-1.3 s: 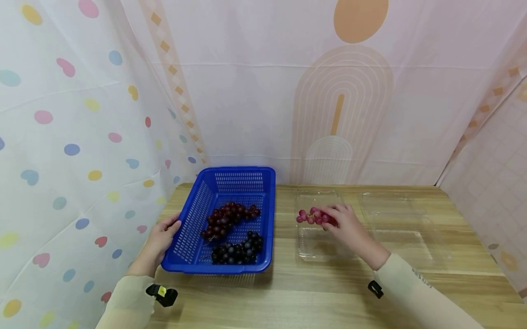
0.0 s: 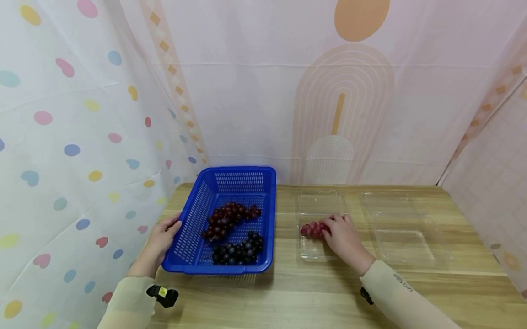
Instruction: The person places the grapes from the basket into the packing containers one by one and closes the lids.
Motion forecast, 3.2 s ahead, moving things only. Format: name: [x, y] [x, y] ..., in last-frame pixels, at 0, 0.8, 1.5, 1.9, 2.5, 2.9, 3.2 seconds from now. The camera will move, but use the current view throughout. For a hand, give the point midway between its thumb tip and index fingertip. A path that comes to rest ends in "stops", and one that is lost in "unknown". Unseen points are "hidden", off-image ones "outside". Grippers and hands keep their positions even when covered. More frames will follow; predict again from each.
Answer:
pink-red grape bunch: [318, 229] [320, 233] [319, 241] [319, 241] [319, 241] [319, 241] hidden
right hand: [308, 226] [309, 229] [309, 223] [305, 216] [280, 205] [255, 202] [240, 202]

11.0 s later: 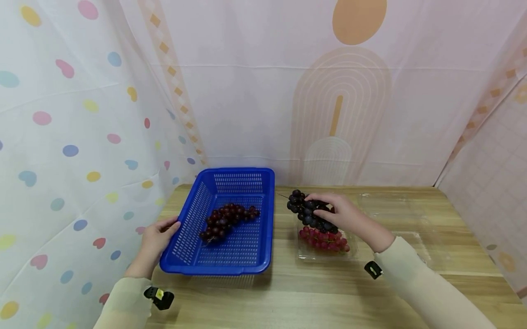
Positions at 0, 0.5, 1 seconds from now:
black grape bunch: [312, 212] [323, 221] [322, 228]
right hand: [297, 205] [307, 217] [308, 223]

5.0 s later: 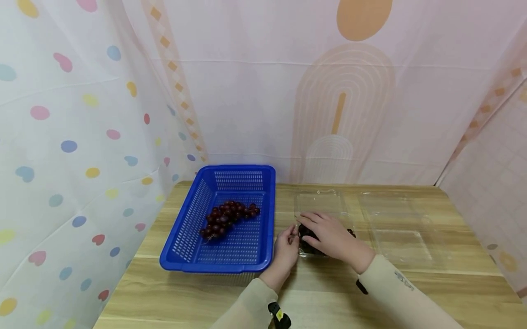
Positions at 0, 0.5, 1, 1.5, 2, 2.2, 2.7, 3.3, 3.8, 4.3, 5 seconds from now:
black grape bunch: [313, 241] [314, 247] [314, 244] [315, 244] [325, 240] [325, 240] [324, 240] [319, 239] [319, 239] [321, 240] [324, 240]
right hand: [288, 226] [282, 224] [291, 228] [289, 225] [334, 235] [334, 241] [334, 247] [313, 243] [307, 246] [317, 241] [328, 228]

